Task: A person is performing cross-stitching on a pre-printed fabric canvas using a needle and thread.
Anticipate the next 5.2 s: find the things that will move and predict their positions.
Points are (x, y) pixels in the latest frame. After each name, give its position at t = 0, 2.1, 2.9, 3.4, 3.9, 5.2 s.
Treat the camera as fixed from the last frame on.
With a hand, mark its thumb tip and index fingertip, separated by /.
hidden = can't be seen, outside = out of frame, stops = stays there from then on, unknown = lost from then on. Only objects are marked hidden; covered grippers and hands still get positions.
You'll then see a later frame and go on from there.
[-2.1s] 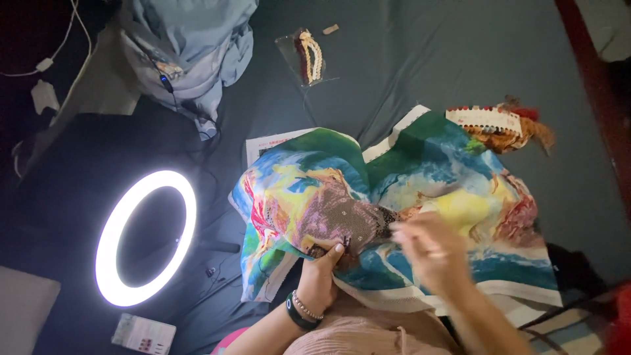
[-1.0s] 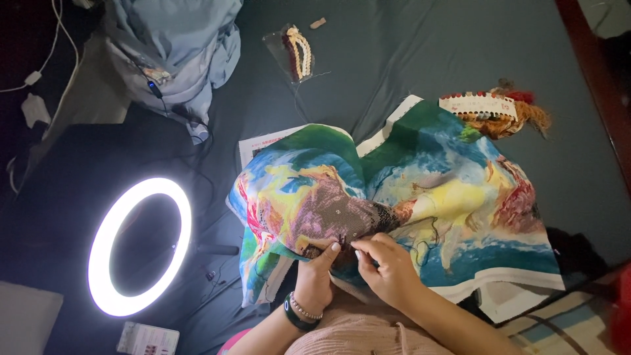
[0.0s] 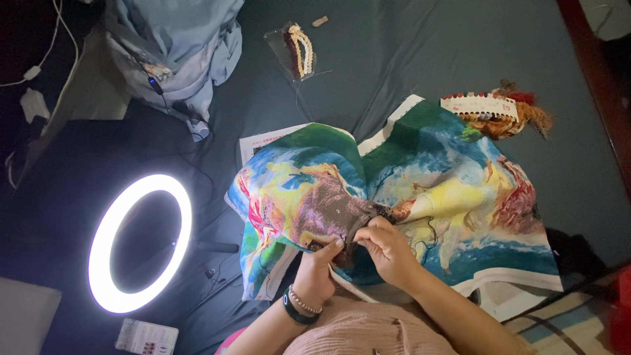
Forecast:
needle with dark thread: (352, 241) hidden (352, 248) (352, 249) (353, 247) (338, 237)
left hand: (342, 239)/(343, 241) (332, 240)/(333, 233) (340, 245)/(335, 243) (341, 246)/(336, 244) (341, 245)/(339, 246) (345, 246)/(343, 228)
right hand: (361, 240)/(355, 239) (601, 139)/(608, 123) (362, 257)/(357, 247) (363, 258)/(358, 248) (363, 253)/(358, 249) (360, 246)/(342, 237)

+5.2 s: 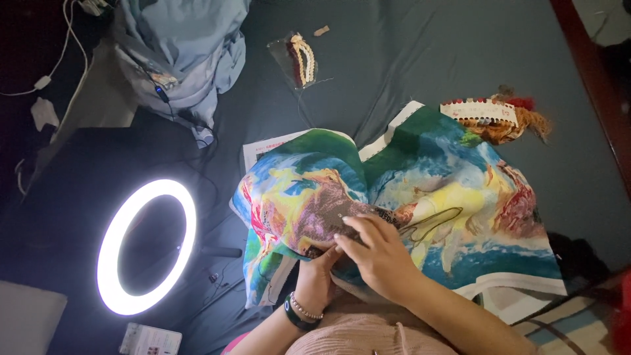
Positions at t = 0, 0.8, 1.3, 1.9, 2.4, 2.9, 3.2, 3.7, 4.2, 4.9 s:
printed cross-stitch canvas: (382, 205) (375, 211) (371, 214) (375, 211) (384, 210) (385, 210) (385, 210) (383, 210) (382, 209) (390, 202)
needle with dark thread: (336, 237) hidden hidden hidden (355, 252) (354, 250) (354, 249) (355, 246) (355, 246) hidden
left hand: (343, 244)/(340, 228) (339, 244)/(334, 247) (338, 246)/(328, 251) (342, 246)/(344, 257) (340, 250)/(337, 248) (342, 248)/(337, 243) (343, 249)/(338, 248) (345, 244)/(344, 248) (345, 243)/(349, 241) (343, 250)/(348, 250)
right hand: (357, 245)/(340, 236) outside unknown

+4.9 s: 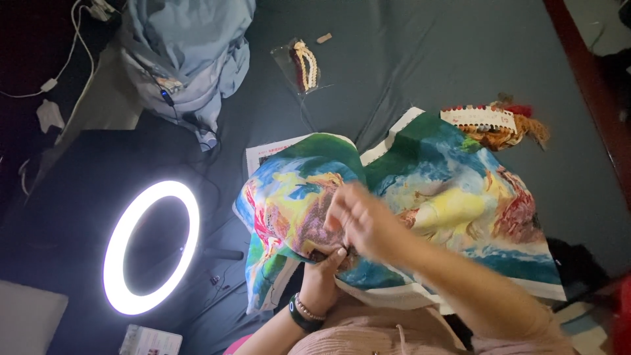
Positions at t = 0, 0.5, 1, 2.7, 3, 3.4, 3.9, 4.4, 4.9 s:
printed cross-stitch canvas: (390, 203) (380, 212) stops
needle with dark thread: hidden hidden hidden hidden hidden hidden (358, 259) (359, 260) (360, 309)
left hand: (345, 249)/(349, 249) (343, 248)/(342, 254) (345, 246)/(347, 255) (345, 247)/(342, 253) (356, 252)/(353, 271) (347, 246)/(339, 255) (345, 246)/(341, 237) (346, 247)/(344, 250) (346, 250)/(342, 252)

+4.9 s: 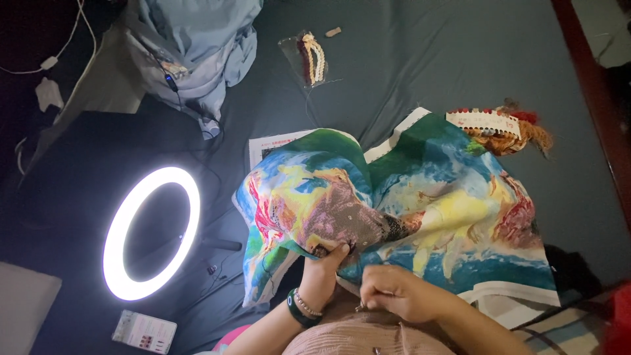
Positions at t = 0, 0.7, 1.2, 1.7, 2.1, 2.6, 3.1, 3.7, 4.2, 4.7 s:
needle with dark thread: (360, 306) hidden hidden hidden (418, 228) (359, 243) (358, 242) (358, 242) (359, 242) (349, 233)
left hand: (346, 246)/(342, 249) (346, 239)/(343, 238) (346, 237)/(341, 225) (344, 236)/(338, 222) (344, 238)/(339, 226) (347, 240)/(340, 239) (348, 241)/(341, 244) (348, 239)/(346, 242) (350, 240)/(355, 232) (348, 241)/(348, 248)

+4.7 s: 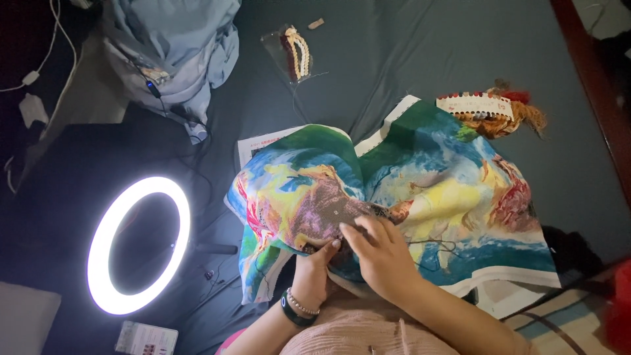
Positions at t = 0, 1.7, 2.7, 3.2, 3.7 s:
needle with dark thread: (339, 232) hidden (350, 244) stops
left hand: (339, 240)/(339, 247) (337, 247)/(335, 244) (338, 240)/(328, 222) (337, 240)/(334, 229) (338, 241)/(330, 225)

